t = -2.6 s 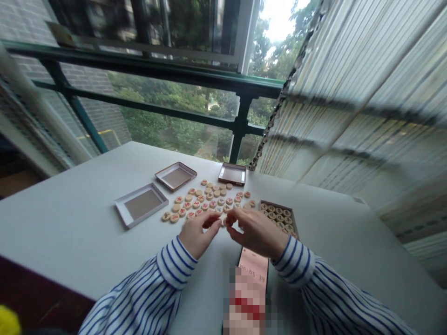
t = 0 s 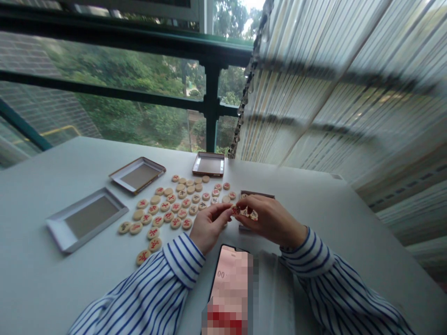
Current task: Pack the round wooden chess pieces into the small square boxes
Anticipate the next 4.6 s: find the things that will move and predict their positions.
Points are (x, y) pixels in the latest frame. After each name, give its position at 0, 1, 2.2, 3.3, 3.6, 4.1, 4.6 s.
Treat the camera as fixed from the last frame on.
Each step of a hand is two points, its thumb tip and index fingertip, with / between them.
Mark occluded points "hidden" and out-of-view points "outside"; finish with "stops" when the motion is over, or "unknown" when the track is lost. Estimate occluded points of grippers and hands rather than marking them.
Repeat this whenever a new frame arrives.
round wooden chess piece with red character: (234, 210) (234, 211) (245, 211) (245, 216) stops
left hand: (233, 211)/(234, 207) (235, 212)/(234, 208) (238, 227)/(241, 219) stops
right hand: (238, 217)/(237, 210) (238, 218)/(235, 211) (249, 212)/(248, 210) (246, 220)/(248, 220) stops

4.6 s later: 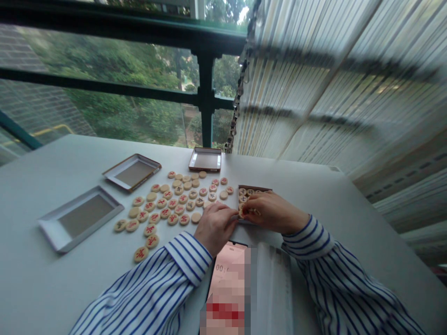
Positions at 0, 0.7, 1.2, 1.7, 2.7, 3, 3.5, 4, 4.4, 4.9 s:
left hand: (237, 219)/(240, 214) (236, 219)/(240, 214) (236, 219)/(240, 214) (236, 220)/(240, 214) (234, 217)/(236, 210) (222, 206)/(223, 199) (158, 204)/(157, 194) (136, 253)/(134, 238) (142, 257)/(140, 245) (148, 252)/(147, 240)
right hand: (245, 215)/(244, 216) (246, 215)/(244, 215) (247, 215)/(245, 215) (248, 215)/(248, 213) (262, 187)/(258, 187) (261, 189)/(257, 190) (251, 199)/(248, 200) (213, 225)/(210, 228) (189, 245)/(188, 245) (198, 239)/(193, 237)

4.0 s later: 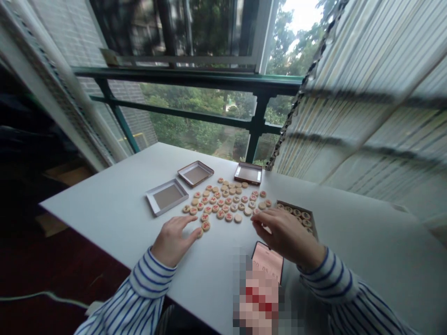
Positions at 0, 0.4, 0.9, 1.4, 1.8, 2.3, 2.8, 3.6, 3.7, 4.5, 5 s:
round wooden chess piece with red character: (199, 233) (198, 232) (204, 227) (230, 217) (259, 211) (276, 206) (277, 210) (278, 212) (278, 213) (278, 211) (278, 208)
left hand: (200, 229)/(198, 218) (199, 235)/(198, 225) (205, 231)/(206, 222) (231, 220)/(233, 210) (259, 215)/(262, 203) (277, 212)/(279, 198) (277, 215)/(278, 204) (274, 212)/(275, 211) (275, 213)/(276, 212) (277, 212)/(276, 209) (279, 210)/(276, 205)
right hand: (257, 223)/(253, 226) (237, 233)/(234, 235) (244, 231)/(239, 230) (264, 223)/(258, 220) (280, 216)/(274, 215) (291, 211)/(286, 212) (284, 212)/(280, 212) (284, 213)/(277, 213) (284, 213)/(276, 213) (283, 212)/(278, 211) (283, 215)/(277, 208)

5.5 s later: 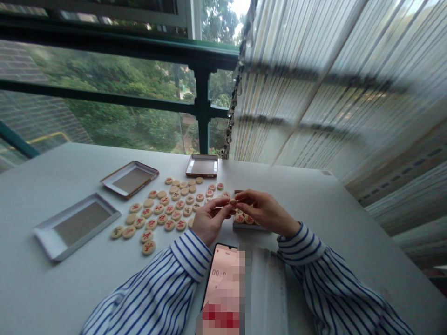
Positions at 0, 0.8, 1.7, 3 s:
left hand: (233, 206)/(232, 200) (231, 204)/(230, 202) (230, 204)/(230, 201) (232, 218)/(237, 208)
right hand: (237, 205)/(232, 202) (236, 207)/(230, 205) (235, 209)/(230, 205) (240, 209)/(240, 210)

